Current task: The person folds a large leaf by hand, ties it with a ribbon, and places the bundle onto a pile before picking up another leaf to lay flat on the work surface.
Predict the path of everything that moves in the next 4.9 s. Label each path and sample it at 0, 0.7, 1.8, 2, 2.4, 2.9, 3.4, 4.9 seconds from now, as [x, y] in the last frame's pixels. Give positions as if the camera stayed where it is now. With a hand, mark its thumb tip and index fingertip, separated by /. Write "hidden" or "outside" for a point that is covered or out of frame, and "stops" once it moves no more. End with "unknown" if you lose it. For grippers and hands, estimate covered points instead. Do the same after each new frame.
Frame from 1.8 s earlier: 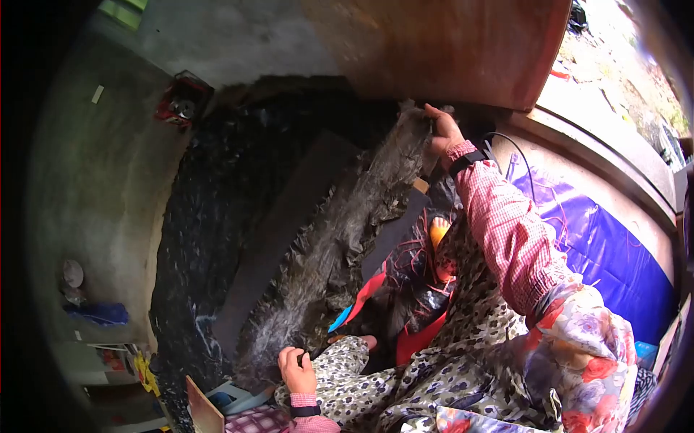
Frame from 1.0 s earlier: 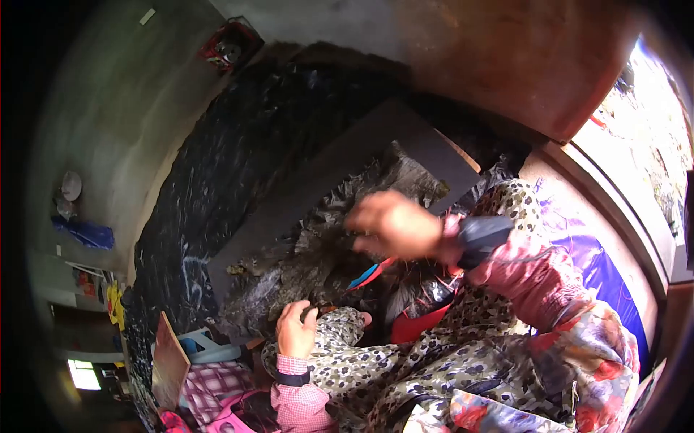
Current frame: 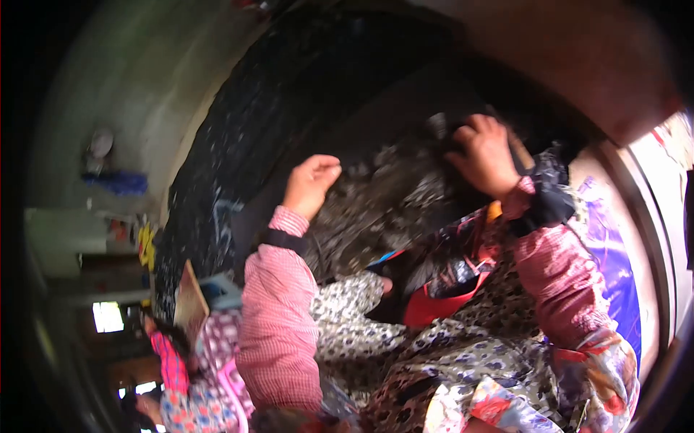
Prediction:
large dark olive leaf: [369, 206] [340, 225] [332, 231] [338, 230] [344, 223] [343, 220] [355, 212] [393, 194]
left hand: [336, 172]/[337, 165] [325, 262]/[312, 243] [271, 262]/[264, 254] [270, 268]/[264, 257] [216, 294]/[213, 286] [318, 245]/[312, 231] [279, 258]/[278, 238] [399, 132]/[390, 131]
right hand: [453, 154]/[460, 139] [453, 150]/[458, 142] [454, 149]/[458, 142] [453, 148]/[455, 136] [453, 146]/[457, 125] [457, 142]/[462, 125] [448, 148]/[455, 132] [450, 206]/[464, 193]

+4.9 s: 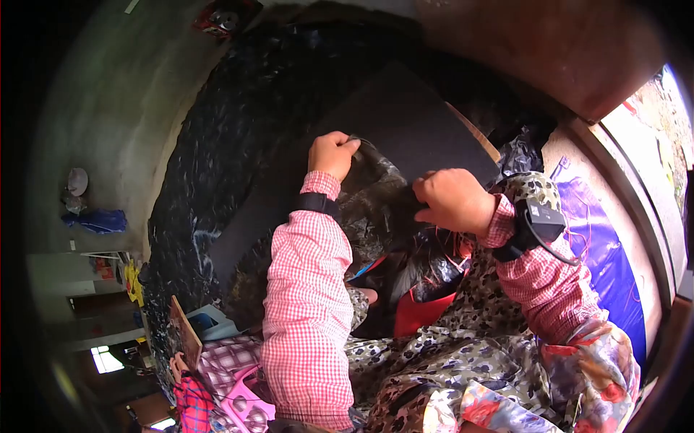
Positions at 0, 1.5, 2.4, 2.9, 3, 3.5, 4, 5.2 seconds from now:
large dark olive leaf: [358, 211] [345, 207] [361, 203] [361, 196] [358, 196] [343, 207] [340, 207] [339, 212]
left hand: [357, 146]/[348, 145] [334, 214]/[332, 199] [346, 170]/[340, 166] [336, 164]/[332, 161] [334, 179]/[331, 171] [317, 243]/[320, 235] [315, 219]/[313, 217] [277, 261]/[277, 246]
right hand: [417, 217]/[430, 200] [374, 160]/[386, 151] [389, 200]/[382, 184] [399, 223]/[402, 218] [401, 223]/[400, 216] [403, 218]/[405, 210] [377, 241]/[369, 224] [382, 237]/[375, 224]

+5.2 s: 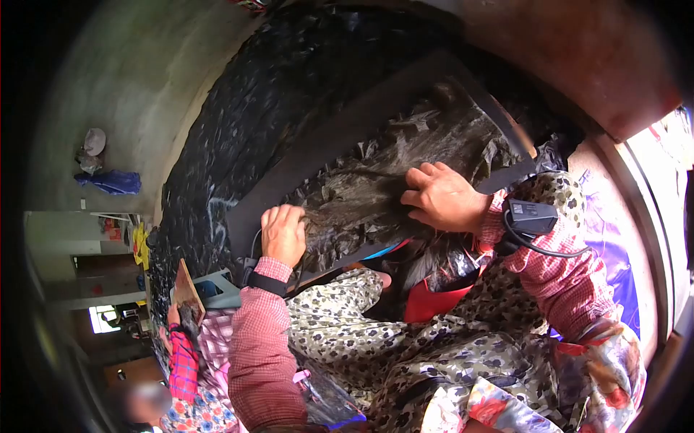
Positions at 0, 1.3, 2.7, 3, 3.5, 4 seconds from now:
large dark olive leaf: [374, 186] [367, 199] [370, 188] [380, 179] [386, 174] [390, 171]
left hand: [302, 230]/[304, 214] [250, 349]/[248, 343] [342, 212]/[331, 197] [343, 207]/[334, 194] [376, 203]/[370, 182] [359, 194]/[353, 180]
right hand: [416, 216]/[411, 202] [435, 177]/[441, 169] [404, 219]/[397, 203] [409, 222]/[402, 204] stops

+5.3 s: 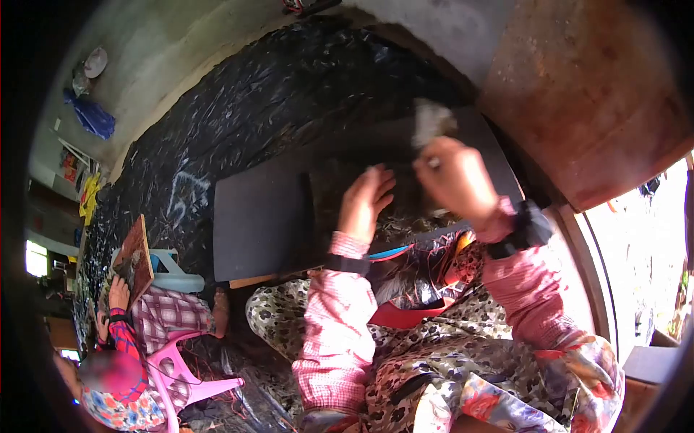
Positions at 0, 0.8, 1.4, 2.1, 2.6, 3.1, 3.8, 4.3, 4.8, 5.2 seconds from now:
large dark olive leaf: [401, 189] [347, 200] [409, 175] [403, 195] [406, 195] [408, 193] [411, 193] [414, 199] [398, 205] [399, 201]
left hand: [369, 168]/[385, 169] [312, 186]/[302, 186] [430, 189]/[436, 181] [313, 227]/[309, 207] [308, 195]/[309, 180] unknown
right hand: [421, 161]/[426, 155] [368, 225]/[360, 200] [470, 156]/[461, 155] [482, 176]/[485, 162] [464, 188]/[465, 175] [464, 190]/[465, 177] [479, 182]/[483, 170] [504, 177]/[515, 175] [483, 179]/[489, 176] [482, 179]/[484, 177]

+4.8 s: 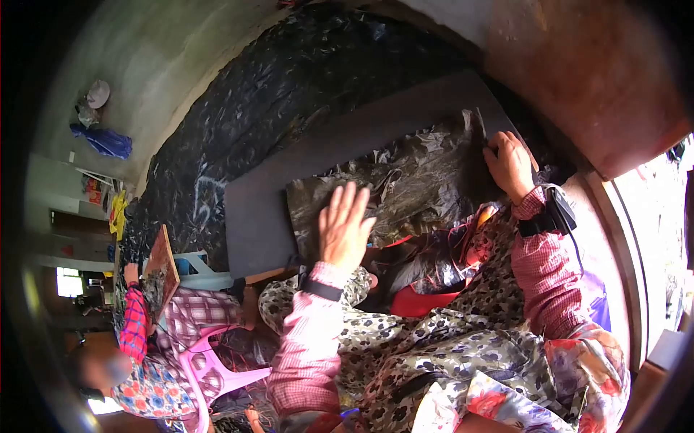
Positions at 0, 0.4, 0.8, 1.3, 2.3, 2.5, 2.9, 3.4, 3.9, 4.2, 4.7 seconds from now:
large dark olive leaf: [390, 189] [397, 184] [369, 190] [329, 209] [348, 208] [360, 202] [356, 198] [347, 197] [353, 202] [355, 201] [377, 176]
left hand: [370, 219]/[363, 190] [386, 219]/[376, 188] [307, 193]/[333, 189] [292, 208]/[293, 191] [311, 221]/[303, 212] [318, 219]/[313, 209] [318, 221]/[312, 211] [321, 222]/[310, 209] [324, 223]/[313, 203] [323, 223]/[309, 211] [332, 226]/[335, 205]
right hand: [486, 151]/[493, 148] [486, 152]/[490, 149] [403, 148]/[407, 139] [339, 230]/[336, 214] [385, 178]/[384, 161] [408, 158]/[404, 136] [425, 203]/[405, 183] [378, 190]/[372, 162] [377, 174]/[381, 154] [389, 163]/[399, 157] [391, 222]/[390, 209]

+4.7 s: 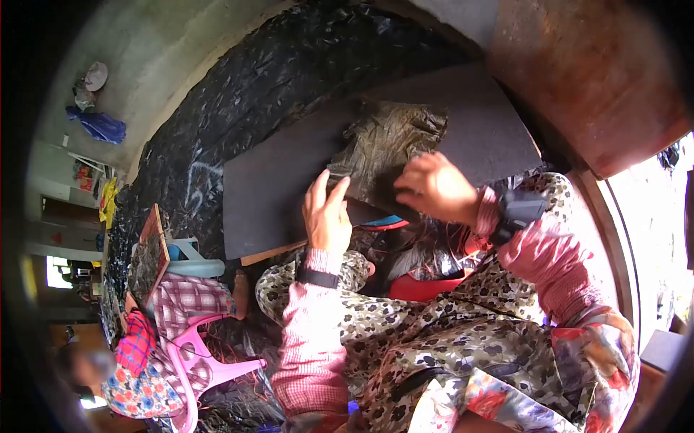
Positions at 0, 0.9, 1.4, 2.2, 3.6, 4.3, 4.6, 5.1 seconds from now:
thin pink-red ribbon: hidden hidden hidden [570, 252] [593, 210] [359, 260] [350, 252] [347, 243]
left hand: [340, 203]/[345, 180] [400, 191]/[384, 159] [257, 220]/[244, 205] [401, 287]/[405, 293] [437, 272]/[442, 265] [319, 261]/[330, 254] [308, 252]/[316, 246] [328, 234]/[335, 232]
right hand: [404, 199]/[403, 186] [393, 136]/[393, 107] [464, 178]/[463, 170] [573, 252]/[568, 258] [595, 232]/[594, 223] [428, 266]/[425, 262] [417, 256]/[418, 255] [421, 235]/[420, 235]

